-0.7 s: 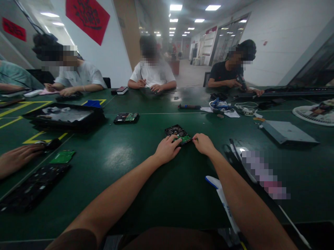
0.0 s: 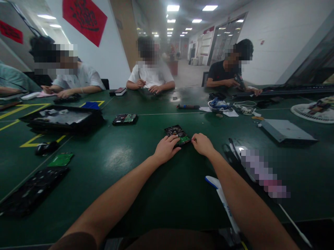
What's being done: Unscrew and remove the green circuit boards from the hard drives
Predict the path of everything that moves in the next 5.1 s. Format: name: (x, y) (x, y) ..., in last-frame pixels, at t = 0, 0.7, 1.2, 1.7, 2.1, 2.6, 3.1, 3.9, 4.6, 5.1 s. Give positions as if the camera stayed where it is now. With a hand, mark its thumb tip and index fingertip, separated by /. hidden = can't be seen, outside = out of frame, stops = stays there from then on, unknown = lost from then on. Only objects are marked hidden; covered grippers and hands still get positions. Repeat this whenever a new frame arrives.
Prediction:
yellow and black screwdriver: hidden (193, 139) (193, 139) (193, 140) (194, 140) (194, 140) (195, 141) (202, 129) stops
right hand: (193, 140)/(193, 141) (190, 138)/(190, 139) (189, 138)/(189, 139) (190, 138)/(189, 139) (190, 138)/(189, 139) (192, 140)/(189, 139) (192, 141)/(189, 140) (200, 128)/(198, 123) (197, 127)/(197, 120) (199, 126)/(198, 120)

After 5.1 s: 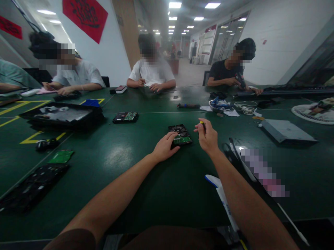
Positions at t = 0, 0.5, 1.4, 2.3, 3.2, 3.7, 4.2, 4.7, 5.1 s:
black hard drive with green circuit board: (180, 135) (180, 134) (179, 133) (180, 133) (180, 140) (182, 141) (182, 141) (182, 141) (181, 145)
yellow and black screwdriver: (202, 126) (204, 122) (218, 108) (234, 91) (196, 135) (203, 143) (178, 118) (161, 130) (163, 132)
left hand: (179, 147)/(180, 134) (179, 147)/(180, 135) (175, 142)/(172, 130) (187, 141)/(173, 125) (172, 152)/(171, 125) (169, 140)/(166, 125) (181, 127)/(179, 117) (164, 127)/(163, 128) (165, 128)/(166, 129)
right hand: (199, 125)/(199, 119) (200, 120)/(201, 116) (233, 92)/(225, 97) (255, 76)/(241, 78) (189, 124)/(189, 129) (192, 134)/(195, 138) (174, 118)/(175, 117) (190, 134)/(189, 137) (190, 137)/(189, 139)

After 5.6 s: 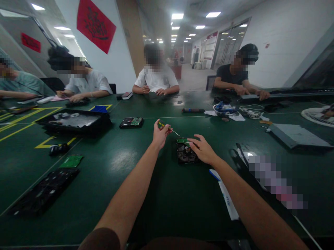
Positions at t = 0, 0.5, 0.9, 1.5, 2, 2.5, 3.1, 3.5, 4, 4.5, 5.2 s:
yellow and black screwdriver: (166, 128) (165, 131) (167, 130) (168, 131) (171, 130) (173, 129) (175, 129) (172, 128) (175, 128) stops
left hand: (169, 124)/(162, 119) (169, 128)/(157, 119) (172, 129)/(161, 118) (172, 129)/(162, 118) (176, 129)/(170, 117) (178, 127)/(175, 118) (177, 120)/(178, 119) (173, 118)/(173, 118) (176, 120)/(179, 120) stops

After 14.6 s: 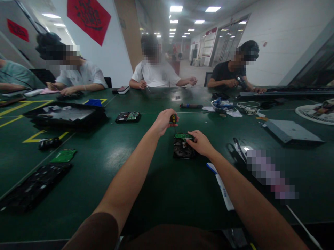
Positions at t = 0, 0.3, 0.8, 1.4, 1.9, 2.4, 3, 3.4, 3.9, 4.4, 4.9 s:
left hand: (176, 112)/(177, 114) (177, 112)/(178, 115) (176, 112)/(180, 115) (176, 112)/(179, 114) (177, 113)/(181, 115) (177, 113)/(180, 115) (177, 113)/(179, 115) (178, 113)/(180, 116) (179, 113)/(180, 115) (178, 113)/(181, 115) (179, 114)/(183, 118)

